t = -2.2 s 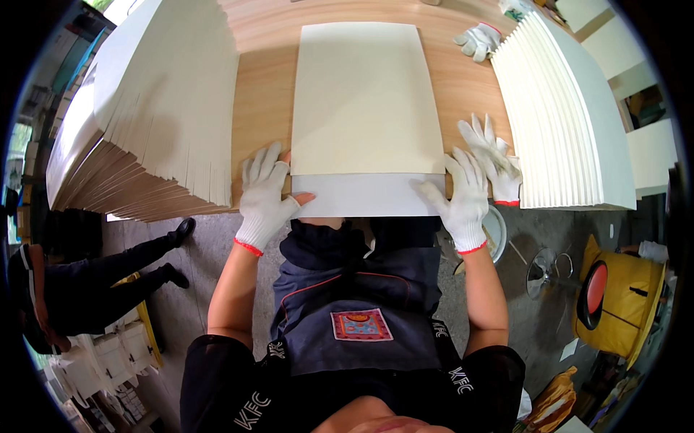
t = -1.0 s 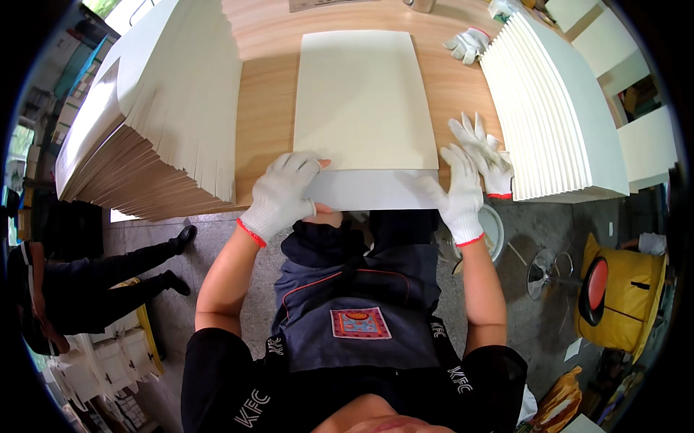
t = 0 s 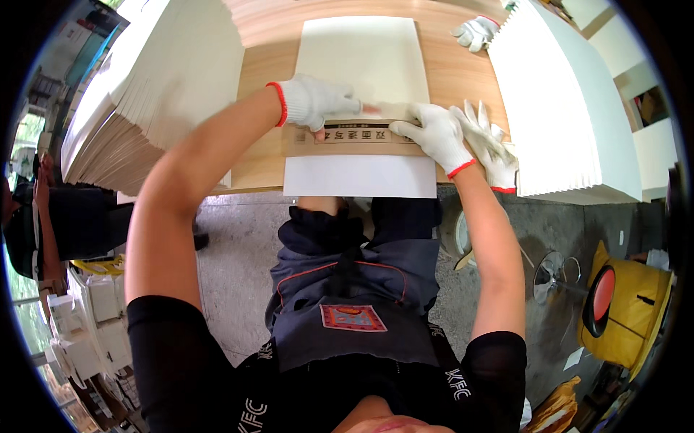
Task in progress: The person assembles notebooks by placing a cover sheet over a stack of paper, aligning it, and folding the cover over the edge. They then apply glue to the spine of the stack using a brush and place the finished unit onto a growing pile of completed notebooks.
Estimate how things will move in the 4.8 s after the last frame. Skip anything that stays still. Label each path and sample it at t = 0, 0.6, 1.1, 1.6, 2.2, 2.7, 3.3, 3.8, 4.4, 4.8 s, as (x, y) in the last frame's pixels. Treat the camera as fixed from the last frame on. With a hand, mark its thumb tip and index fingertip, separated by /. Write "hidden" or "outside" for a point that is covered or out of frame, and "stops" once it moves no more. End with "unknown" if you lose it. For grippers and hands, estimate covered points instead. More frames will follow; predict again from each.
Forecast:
cream paper block: (361, 71) (358, 66) (358, 66) (358, 66) (358, 66) (353, 57) outside (121, 52) (141, 20) (141, 20)
printed kraft cover strip with white back: (358, 139) (351, 137) (361, 138) (363, 133) (358, 133) (360, 105) (231, 77) (121, 92) (95, 90) (95, 90)
loose white glove with red cuff: (490, 149) (400, 144) (270, 160) (469, 129) (490, 142) stops
left hand: (315, 136)/(366, 113) (321, 129)/(378, 131) (326, 126)/(394, 139) (329, 128)/(385, 130) (292, 149)/(302, 145) (290, 108)/(302, 108) (99, 134)/(113, 101) (77, 140)/(86, 136) (57, 155)/(33, 153) (452, 121)/(501, 97)
right hand: (393, 126)/(409, 123) (417, 153)/(415, 141) (275, 165)/(280, 144) (469, 133)/(463, 106) (427, 152)/(416, 135) (428, 73)/(425, 87) (393, 9)/outside (165, 23)/(203, 19) (195, 52)/(213, 45) (484, 168)/(508, 139)

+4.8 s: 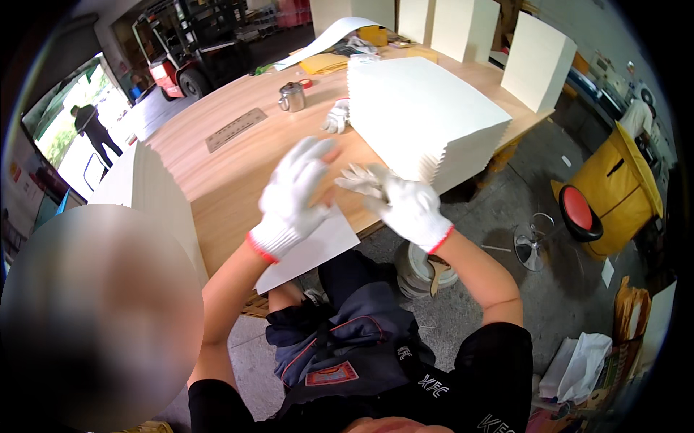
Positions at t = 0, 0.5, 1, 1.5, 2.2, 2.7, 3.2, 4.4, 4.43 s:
cream paper block: (428, 100) (428, 100) (432, 97) (427, 94) (328, 148) (274, 200) stops
printed kraft cover strip with white back: (309, 247) (309, 247) (309, 247) (309, 247) (309, 247) (309, 247) (307, 263) stops
left hand: (323, 187)/(334, 156) (398, 155)/(425, 140) (393, 148)/(414, 136) (412, 109)/(412, 118) (259, 181)/(261, 169) (249, 272)/(227, 255) (262, 286)/(244, 265) (273, 291)/(259, 259) (278, 293)/(265, 258)
right hand: (367, 201)/(371, 174) (412, 229)/(411, 209) (444, 198)/(444, 178) (457, 162)/(452, 134) (414, 153)/(390, 174) (333, 208)/(343, 194) (341, 237)/(346, 209) (334, 237)/(342, 210) (333, 237)/(340, 209)

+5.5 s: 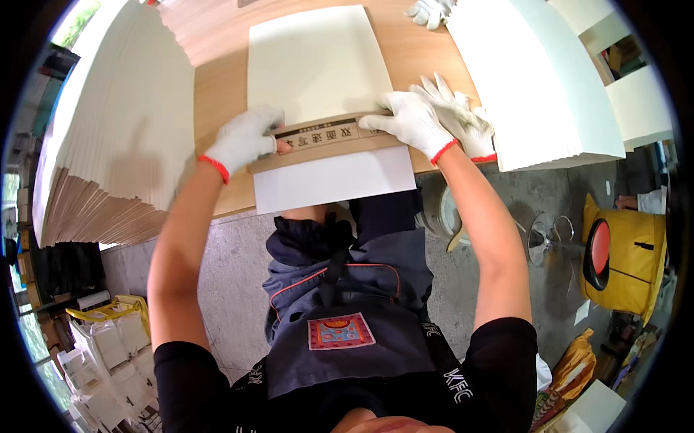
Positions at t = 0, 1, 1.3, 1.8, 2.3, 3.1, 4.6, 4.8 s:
cream paper block: (314, 67) (314, 66) (314, 66) (314, 66) (314, 66) (298, 55) (79, 64) (79, 64)
printed kraft cover strip with white back: (325, 141) (327, 140) (321, 137) (330, 134) (328, 138) (306, 101) (23, 183) (23, 183)
loose white glove with red cuff: (461, 117) (262, 168) (235, 175) (437, 108) (461, 129) stops
left hand: (285, 149)/(277, 125) (299, 123)/(358, 130) (289, 129)/(359, 136) (302, 142)/(348, 126) (253, 164)/(270, 156) (251, 103)/(238, 91) (332, 111)/(377, 53) (528, 132)/(562, 107)
right hand: (362, 124)/(380, 119) (274, 175)/(286, 158) (252, 175)/(254, 163) (432, 113)/(429, 89) (403, 140)/(386, 127) (391, 86)/(379, 78) (317, 200)/(321, 193) (393, 219)/(390, 211)

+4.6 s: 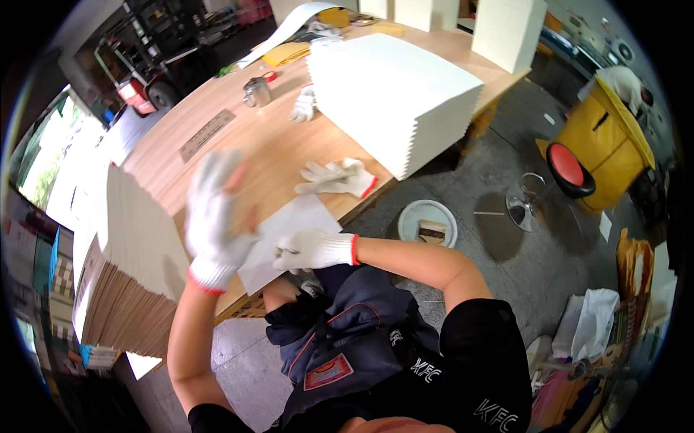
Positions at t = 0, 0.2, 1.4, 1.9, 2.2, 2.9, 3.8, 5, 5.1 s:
wide wooden glue brush: (432, 233) (432, 233) (432, 233) (432, 233) (432, 233) (427, 242) (468, 209) (433, 235) (437, 232)
round white bucket lid: (427, 226) (427, 226) (427, 226) (427, 226) (427, 226) (421, 237) (451, 253) (455, 304) (452, 305)
left hand: (246, 204)/(241, 168) (373, 142)/(378, 108) (398, 117)/(397, 97) (393, 123)/(396, 101) (388, 121)/(395, 99) (400, 255)/(388, 254) (424, 256)/(414, 239) (431, 283)/(433, 273) (430, 284)/(431, 275)
right hand: (276, 267)/(281, 265) (327, 254)/(330, 254) (465, 102)/(481, 88) (464, 130)/(473, 112) (454, 170)/(458, 152) (418, 273)/(428, 249) (487, 227)/(480, 219) (446, 240)/(444, 235) (453, 240)/(448, 236)

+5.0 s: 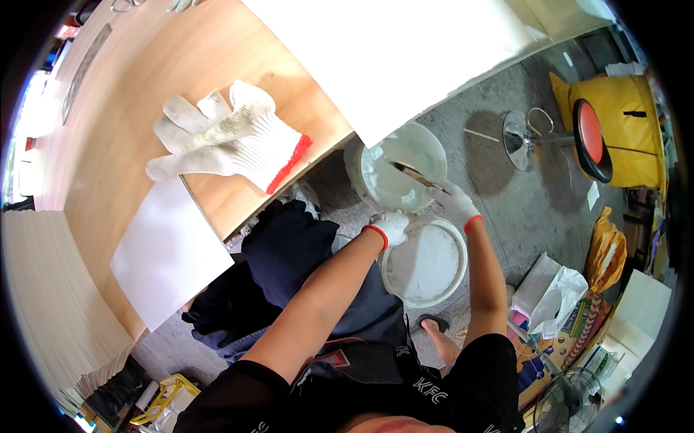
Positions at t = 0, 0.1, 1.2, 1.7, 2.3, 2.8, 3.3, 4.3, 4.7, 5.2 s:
wide wooden glue brush: (413, 174) (421, 175) (432, 180) (454, 188) (461, 190) (465, 192) (466, 192) (466, 191) (451, 180) (440, 186)
left hand: (399, 237)/(404, 219) (399, 238)/(401, 222) (398, 238)/(400, 219) (401, 238)/(403, 223) (399, 237)/(403, 223) (399, 238)/(405, 221) (400, 236)/(406, 221) (402, 238)/(407, 222) (402, 239)/(405, 220) (406, 228)/(412, 207)
right hand: (432, 190)/(429, 178) (441, 196)/(436, 184) (450, 214)/(448, 197) (470, 229)/(467, 208) (478, 229)/(474, 208) (483, 232)/(477, 209) (484, 232)/(478, 211) (484, 231)/(479, 208) (479, 215)/(456, 229) (447, 227)/(433, 229)

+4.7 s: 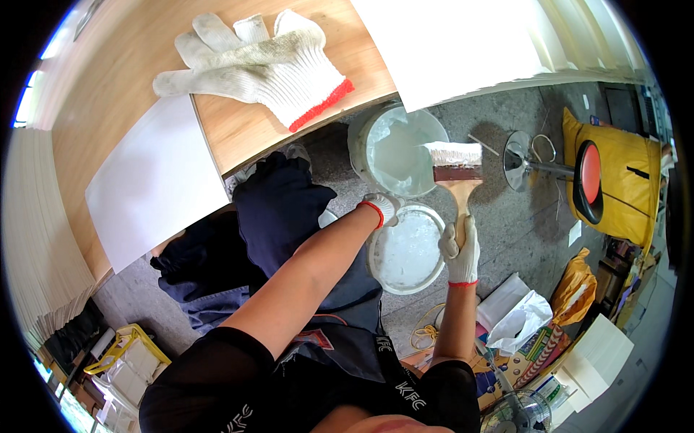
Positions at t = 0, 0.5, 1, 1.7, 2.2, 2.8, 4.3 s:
wide wooden glue brush: (458, 175) (446, 177) (461, 186) (528, 89) (575, 72) (563, 60) (478, 73)
round white bucket lid: (409, 248) (413, 242) (407, 151) (465, 198) stops
left hand: (390, 224)/(396, 206) (396, 214)/(406, 195) (373, 147)/(358, 124) unknown
right hand: (475, 216)/(450, 224) (443, 220)/(430, 219) (455, 227)/(453, 211) (502, 136)/(536, 128) (544, 114)/(567, 102) (521, 106)/(543, 89) (424, 114)/(462, 101)

